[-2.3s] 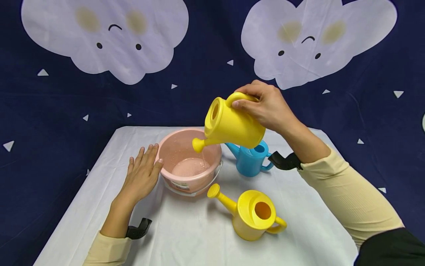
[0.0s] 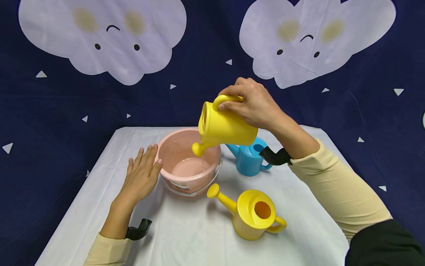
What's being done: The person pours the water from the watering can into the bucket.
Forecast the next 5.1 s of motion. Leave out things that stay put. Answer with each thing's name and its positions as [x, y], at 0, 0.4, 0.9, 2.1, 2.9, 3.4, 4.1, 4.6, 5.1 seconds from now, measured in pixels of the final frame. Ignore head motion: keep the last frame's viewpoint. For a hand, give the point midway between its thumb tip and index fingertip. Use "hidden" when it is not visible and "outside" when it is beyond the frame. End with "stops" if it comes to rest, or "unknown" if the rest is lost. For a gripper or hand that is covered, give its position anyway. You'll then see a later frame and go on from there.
yellow watering can: [227, 124] [226, 123] [226, 125] [224, 124] [228, 124] [231, 123] [233, 123] [234, 122] [237, 121]
right hand: [220, 102] [218, 102] [215, 103] [215, 103] [221, 100] [227, 99] [232, 97] [237, 96] [245, 96]

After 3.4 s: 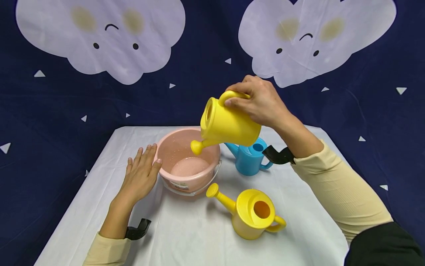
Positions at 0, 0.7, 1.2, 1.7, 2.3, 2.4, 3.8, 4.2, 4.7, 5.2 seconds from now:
yellow watering can: [230, 123] [232, 122] [232, 121] [236, 121] [239, 122] [239, 122] [247, 131] [250, 133] [253, 140] [256, 146]
right hand: [226, 98] [231, 96] [236, 95] [244, 95] [253, 98] [254, 99] [272, 118] [276, 123] [279, 134] [283, 143]

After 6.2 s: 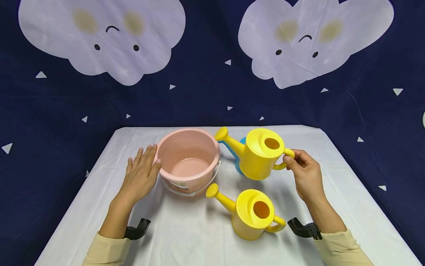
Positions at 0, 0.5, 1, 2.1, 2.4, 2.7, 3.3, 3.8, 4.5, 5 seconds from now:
yellow watering can: [261, 154] [263, 159] [261, 166] [263, 172] [262, 175] [262, 176] [262, 178] stops
right hand: [285, 154] [287, 160] [285, 168] [285, 174] [285, 178] [285, 181] [283, 184] [282, 185] [281, 186] [286, 180]

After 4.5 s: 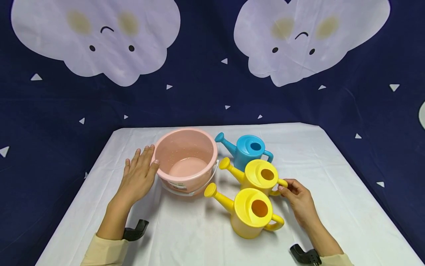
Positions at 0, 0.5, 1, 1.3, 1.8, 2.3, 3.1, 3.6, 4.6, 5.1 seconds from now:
right hand: [279, 185] [284, 178] [287, 172] [286, 169] [282, 162] [279, 158] [274, 156] [270, 156] [267, 158] [267, 158]

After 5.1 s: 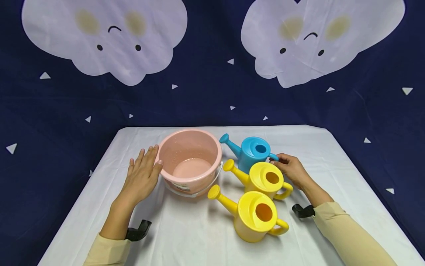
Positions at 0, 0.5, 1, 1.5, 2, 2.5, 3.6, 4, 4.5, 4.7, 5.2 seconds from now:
blue watering can: [254, 154] [254, 154] [254, 153] [256, 150] [259, 146] [261, 143] [262, 136] stops
right hand: [272, 161] [272, 160] [272, 160] [274, 156] [278, 150] [281, 147] [283, 137] stops

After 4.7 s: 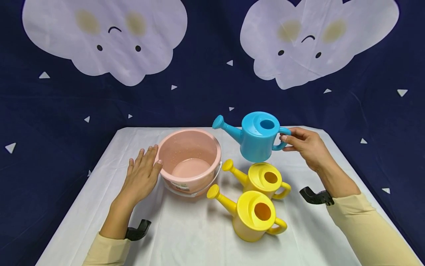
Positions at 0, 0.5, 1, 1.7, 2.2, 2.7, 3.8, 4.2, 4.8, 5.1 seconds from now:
right hand: [281, 136] [281, 136] [279, 137] [278, 134] [275, 132] [273, 129] [271, 122] [269, 120] [267, 117] [265, 115]

